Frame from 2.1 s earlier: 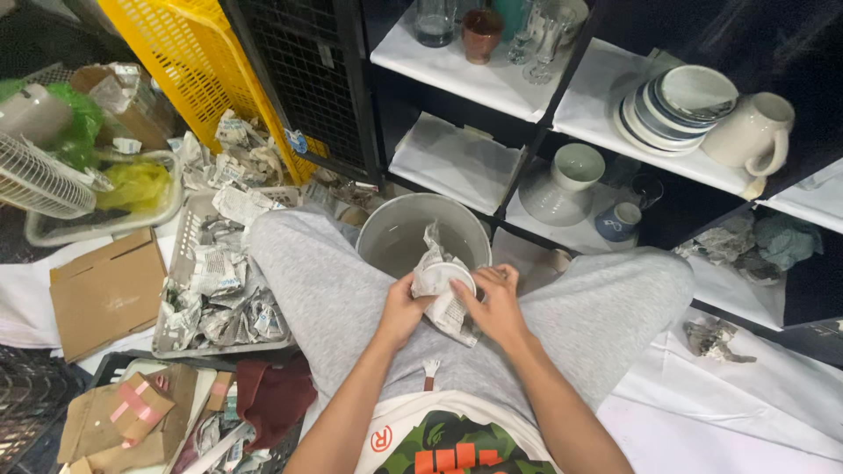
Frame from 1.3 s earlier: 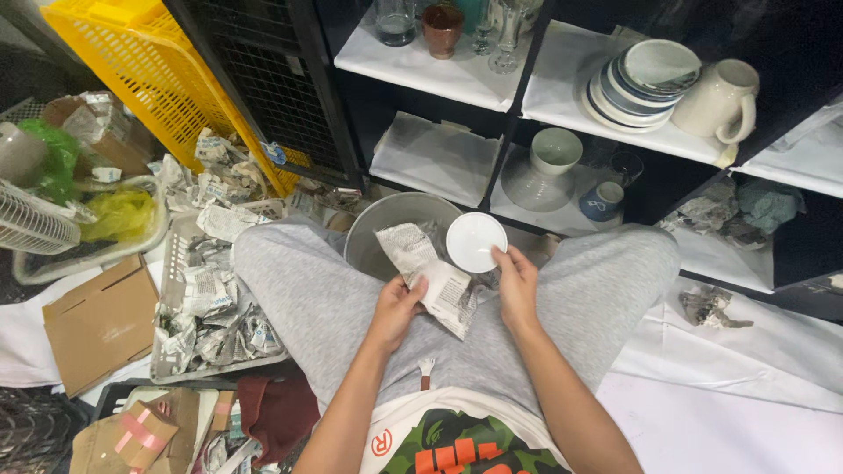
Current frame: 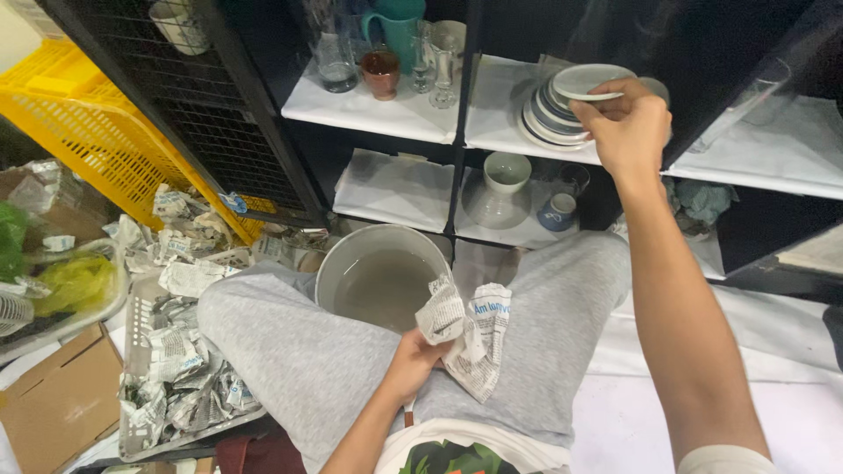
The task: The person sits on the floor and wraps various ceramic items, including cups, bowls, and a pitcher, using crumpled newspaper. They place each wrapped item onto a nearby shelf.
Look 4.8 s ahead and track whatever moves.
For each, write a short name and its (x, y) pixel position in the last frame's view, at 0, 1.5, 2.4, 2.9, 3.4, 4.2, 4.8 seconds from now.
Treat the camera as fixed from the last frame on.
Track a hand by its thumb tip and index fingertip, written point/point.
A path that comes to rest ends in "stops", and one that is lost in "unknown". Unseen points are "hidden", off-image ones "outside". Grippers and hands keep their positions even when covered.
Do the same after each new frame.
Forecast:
crumpled newspaper sheet: (468, 332) (392, 295) (398, 282) (387, 271) (374, 273) (419, 274) (412, 269)
left hand: (451, 343)/(457, 334) (386, 300)/(406, 292) (363, 273)/(377, 270) (364, 274)/(377, 270) (353, 280)/(358, 271) (399, 298)/(407, 290) (398, 287)/(397, 280)
right hand: (576, 105)/(594, 94) (413, 321)/(403, 298) (384, 342)/(380, 292) (393, 299)/(395, 285) (402, 302)/(413, 297) (413, 270)/(413, 266) (409, 271)/(411, 264)

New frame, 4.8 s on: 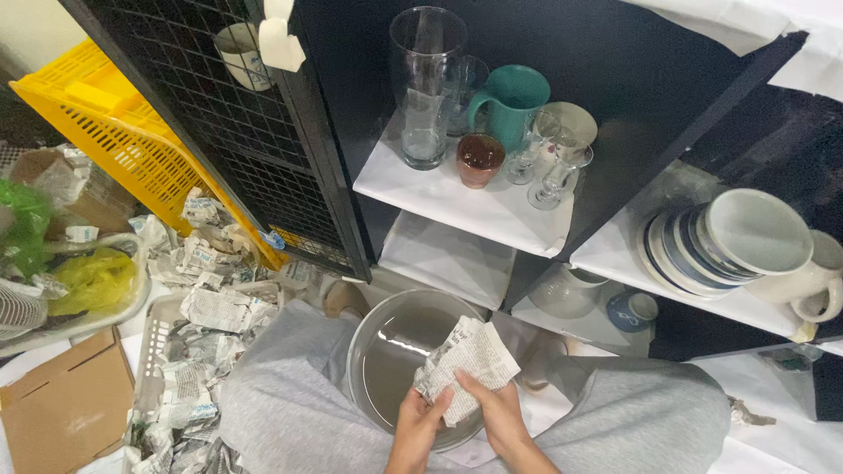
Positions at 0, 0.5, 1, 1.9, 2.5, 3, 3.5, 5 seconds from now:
crumpled newspaper sheet: (465, 367) (473, 369) (448, 401) (449, 411) outside outside outside hidden
left hand: (448, 390)/(445, 372) (445, 401)/(442, 373) (446, 411)/(443, 386) (428, 401)/(432, 392) outside/(380, 469) outside outside (269, 422)/(269, 414)
right hand: (464, 376)/(464, 360) (489, 358)/(482, 350) (468, 391)/(482, 343) (462, 401)/(464, 389) (401, 452)/(395, 417) outside outside unknown

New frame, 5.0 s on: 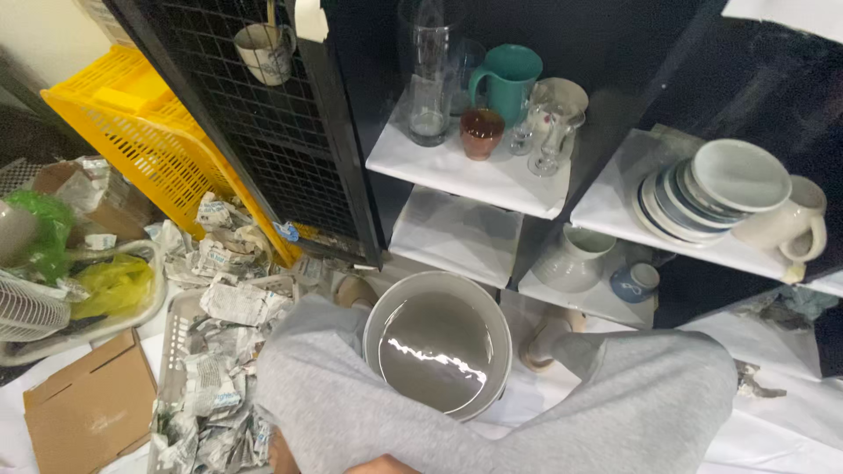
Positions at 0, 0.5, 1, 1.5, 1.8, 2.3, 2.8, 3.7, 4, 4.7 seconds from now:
newspaper sheet with blue headline: hidden hidden hidden hidden hidden hidden (828, 309) (747, 306) (756, 308) (784, 313)
left hand: (294, 414)/(293, 407) (276, 399)/(279, 394) (264, 343)/(274, 341) (447, 337)/(458, 338) (514, 337)/(513, 322) (628, 365)/(620, 380) (735, 401)/(739, 401) (718, 392)/(739, 398) (712, 393)/(726, 403) (716, 395)/(738, 394)

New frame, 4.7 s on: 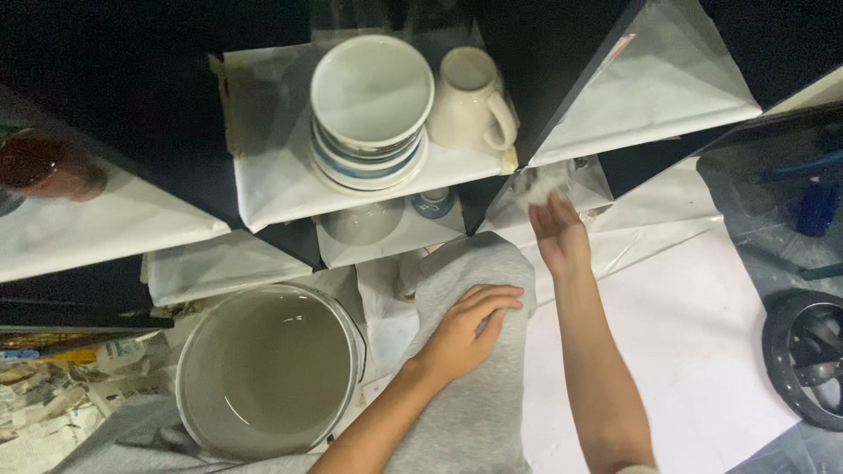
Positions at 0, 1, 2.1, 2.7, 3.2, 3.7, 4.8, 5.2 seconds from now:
newspaper sheet with blue headline: (543, 186) (219, 400) (251, 407) (241, 397) (253, 395) (221, 371) (163, 427) (157, 428)
left hand: (501, 316)/(516, 308) (244, 363)/(286, 347) (251, 362)/(318, 358) (313, 395)/(315, 360) (321, 410)/(329, 373) (297, 388)/(303, 360) (280, 383)/(284, 354) (260, 380)/(272, 359)
right hand: (554, 199)/(555, 193) (323, 335)/(316, 341) (329, 352)/(328, 354) (330, 326)/(319, 357) (328, 321)/(329, 301) (326, 356)/(332, 347) (306, 393)/(283, 377) (301, 393)/(303, 383)

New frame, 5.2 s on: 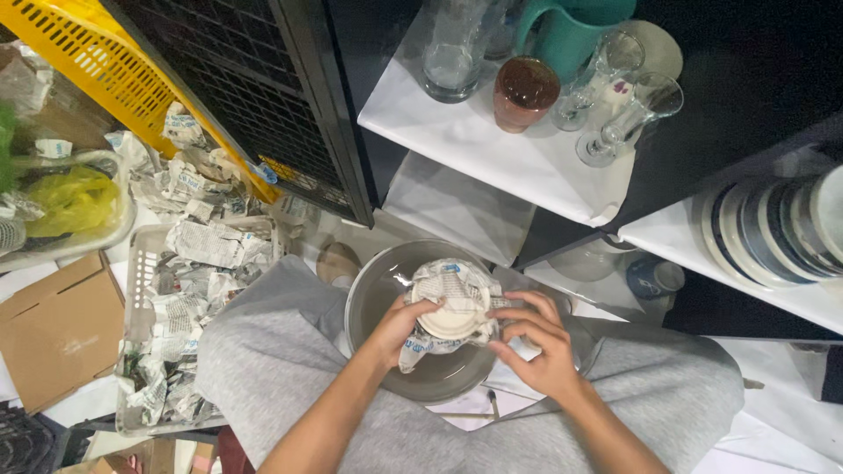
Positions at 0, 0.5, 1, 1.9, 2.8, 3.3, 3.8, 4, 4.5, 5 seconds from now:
newspaper sheet with blue headline: (450, 305) (454, 353) (454, 402) (467, 403) (449, 355) (432, 352) (452, 357) (452, 358) stops
cream ceramic lid: (450, 316) (455, 367) (459, 420) (473, 437) (461, 377) (492, 349) (640, 313) (683, 222) (708, 94) (681, 70)
left hand: (437, 304)/(446, 294) (445, 337)/(446, 290) (452, 381)/(446, 331) (469, 428)/(474, 386) (428, 358)/(446, 349) (433, 369)/(431, 345) (441, 374)/(443, 358) (444, 378)/(446, 360) stops
right hand: (491, 346)/(504, 341) (476, 364)/(474, 322) (466, 398)/(464, 369) (506, 322)/(510, 308) (478, 359)/(489, 341) (515, 338)/(506, 334) (631, 315)/(604, 313) (668, 237)/(642, 243) (683, 113)/(662, 126) (655, 84)/(653, 83)

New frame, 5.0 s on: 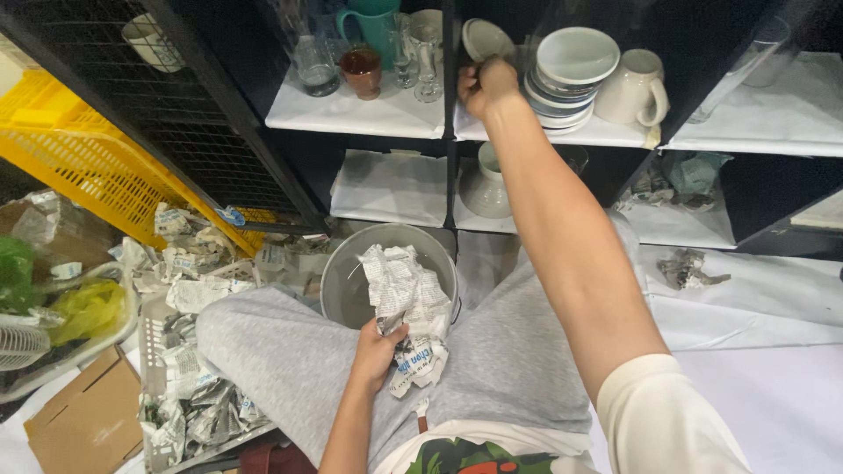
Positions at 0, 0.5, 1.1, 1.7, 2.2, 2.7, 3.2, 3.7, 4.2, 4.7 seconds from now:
newspaper sheet with blue headline: (406, 313) (410, 311) (404, 314) (413, 296) (412, 290) (411, 284) (415, 303) (416, 307) (432, 301) (416, 303)
cream ceramic lid: (489, 45) (496, 52) (496, 68) stops
left hand: (406, 327)/(408, 314) (410, 330)/(410, 315) (406, 327)/(405, 309) (373, 303)/(362, 275) (405, 324)/(377, 277) (373, 305)/(369, 285) (397, 328)/(380, 290) (382, 304)/(374, 307) (422, 325)/(417, 305) (407, 313)/(405, 300)
right hand: (484, 62)/(480, 61) (504, 60)/(488, 73) (424, 303)/(422, 281) (446, 297)/(441, 266) (448, 297)/(440, 278) (442, 304)/(431, 280) (442, 313)/(434, 278) (449, 282)/(446, 273) (453, 264)/(452, 260) (434, 315)/(428, 292)

